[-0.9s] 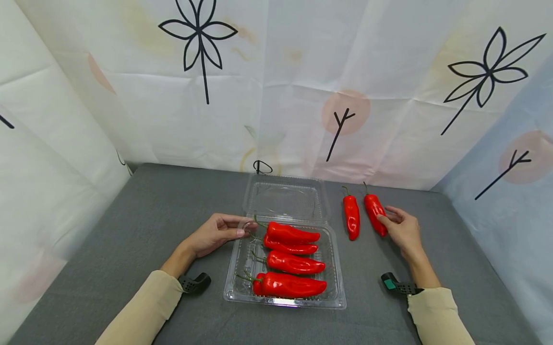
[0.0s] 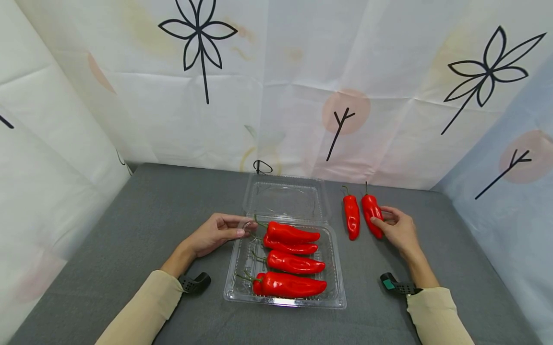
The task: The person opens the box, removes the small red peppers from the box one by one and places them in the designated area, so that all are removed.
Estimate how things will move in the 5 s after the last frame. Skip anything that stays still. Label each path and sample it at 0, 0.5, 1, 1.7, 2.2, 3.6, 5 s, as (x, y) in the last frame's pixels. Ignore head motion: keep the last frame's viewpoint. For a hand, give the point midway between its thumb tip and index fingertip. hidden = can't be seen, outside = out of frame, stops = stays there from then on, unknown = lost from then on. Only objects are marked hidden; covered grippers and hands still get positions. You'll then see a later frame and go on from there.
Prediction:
right hand: (376, 213) (375, 214) (379, 211) (379, 205) (368, 206) (332, 223) (294, 264)

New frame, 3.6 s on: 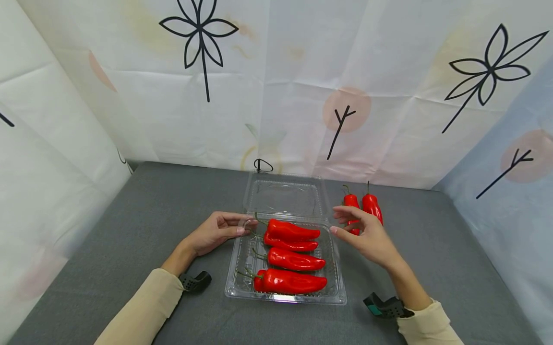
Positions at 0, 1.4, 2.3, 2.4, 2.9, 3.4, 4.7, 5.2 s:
small red pepper: (293, 282) (293, 282) (291, 281) (291, 281) (292, 280) (292, 280) (297, 263) (308, 248)
right hand: (332, 221) (294, 262) (284, 280) (284, 281) (285, 282) (285, 281) (293, 264) (307, 251)

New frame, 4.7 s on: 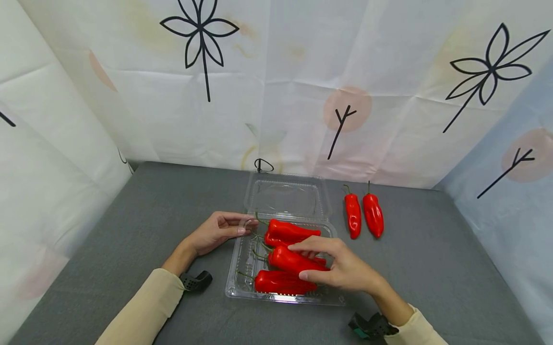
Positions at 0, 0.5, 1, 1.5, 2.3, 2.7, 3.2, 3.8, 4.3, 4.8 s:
small red pepper: (297, 263) (309, 248) (324, 232) (339, 222) (355, 213) (365, 209) (378, 205) (392, 205) (398, 209) (396, 213)
right hand: (294, 264) (308, 251) (327, 235) (342, 223) (356, 212) (367, 206) (379, 200) (394, 197) (400, 201) (398, 205)

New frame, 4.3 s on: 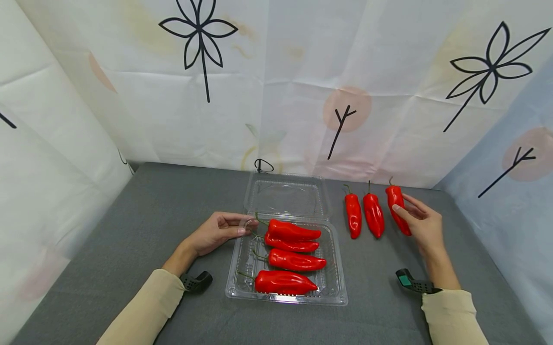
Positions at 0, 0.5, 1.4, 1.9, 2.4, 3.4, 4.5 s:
right hand: (400, 200) (398, 205) (392, 208) (391, 210) (391, 209) (392, 208) (395, 200)

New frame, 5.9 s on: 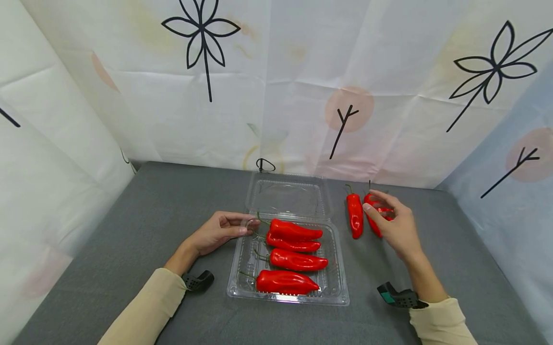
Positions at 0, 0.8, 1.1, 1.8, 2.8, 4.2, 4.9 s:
right hand: (368, 200) (332, 219) (323, 226) (300, 246) (298, 247) (293, 241) (294, 241)

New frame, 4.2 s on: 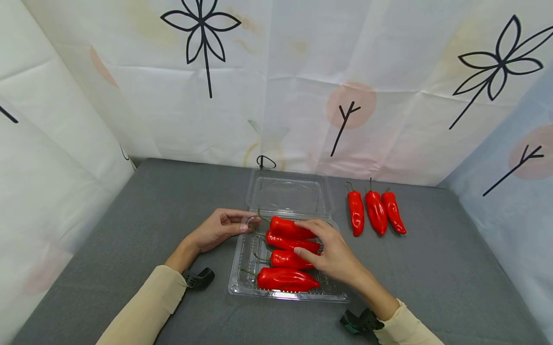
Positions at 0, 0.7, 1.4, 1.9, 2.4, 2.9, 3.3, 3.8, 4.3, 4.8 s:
small red pepper: (293, 229) (296, 233) (295, 235) (295, 238) (295, 241) (297, 241) (296, 237) (299, 234) (298, 238) (298, 239)

